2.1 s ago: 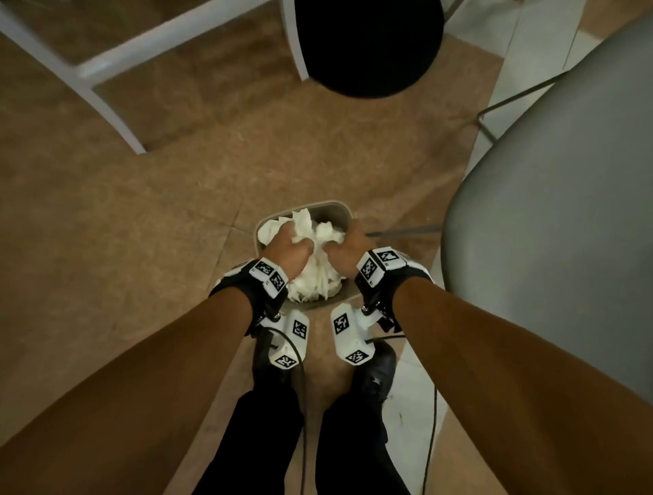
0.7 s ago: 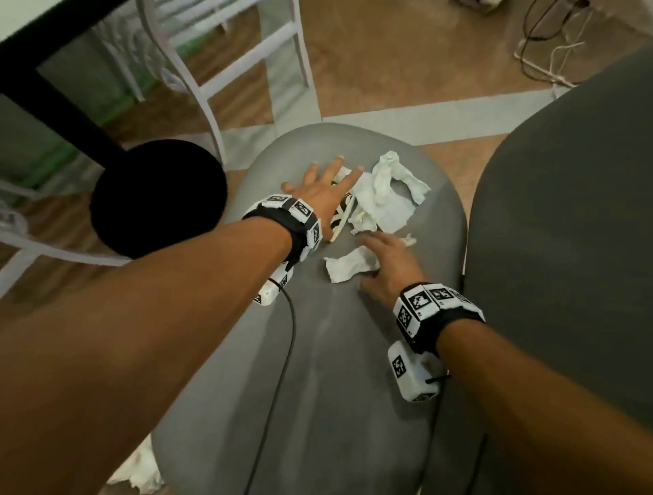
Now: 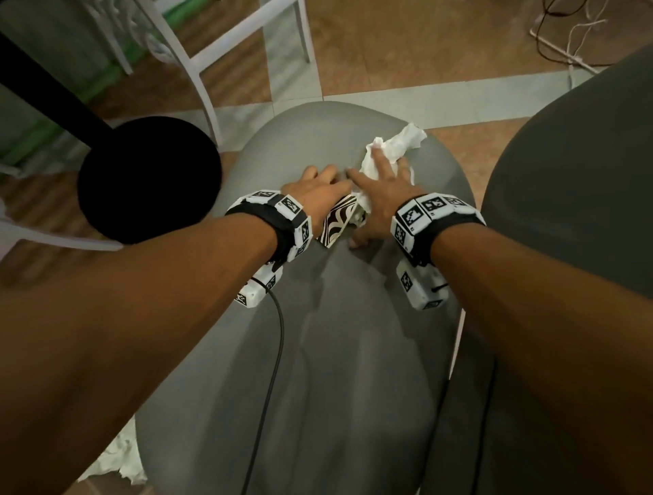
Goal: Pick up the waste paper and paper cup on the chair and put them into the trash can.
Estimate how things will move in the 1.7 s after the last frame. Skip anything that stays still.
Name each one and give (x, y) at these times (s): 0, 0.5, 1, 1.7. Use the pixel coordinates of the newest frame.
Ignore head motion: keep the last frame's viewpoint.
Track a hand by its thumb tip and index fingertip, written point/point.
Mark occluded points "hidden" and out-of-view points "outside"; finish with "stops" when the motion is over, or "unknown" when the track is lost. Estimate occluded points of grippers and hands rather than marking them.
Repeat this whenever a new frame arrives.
black-and-white striped paper cup: (338, 218) (282, 284) outside (72, 473)
crumpled white waste paper: (388, 158) (303, 284) outside (84, 446)
left hand: (332, 228)/(345, 197) (287, 267)/(299, 254) outside/(4, 421) (74, 456)/(73, 440)
right hand: (354, 243)/(352, 167) (300, 276)/(294, 261) (9, 441)/(16, 403) (155, 416)/(153, 388)

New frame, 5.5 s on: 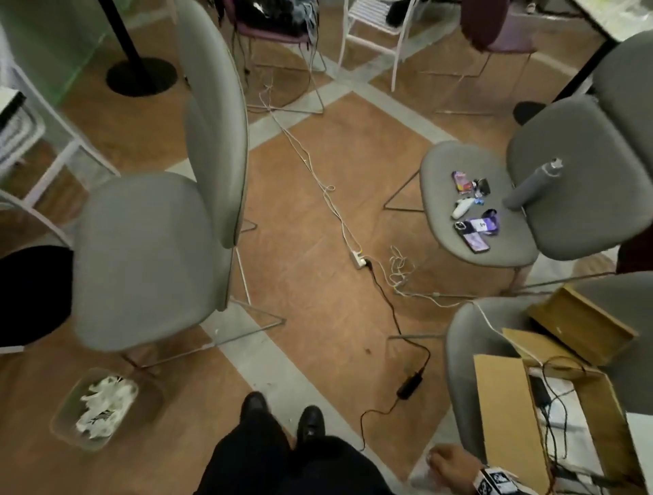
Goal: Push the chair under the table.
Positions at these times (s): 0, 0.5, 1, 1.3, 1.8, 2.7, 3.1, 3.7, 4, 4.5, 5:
grey padded chair: (179, 225) (171, 171) (178, 132) (192, 111) (223, 106) (222, 119) (211, 120) (156, 117) (110, 113) (23, 112) outside

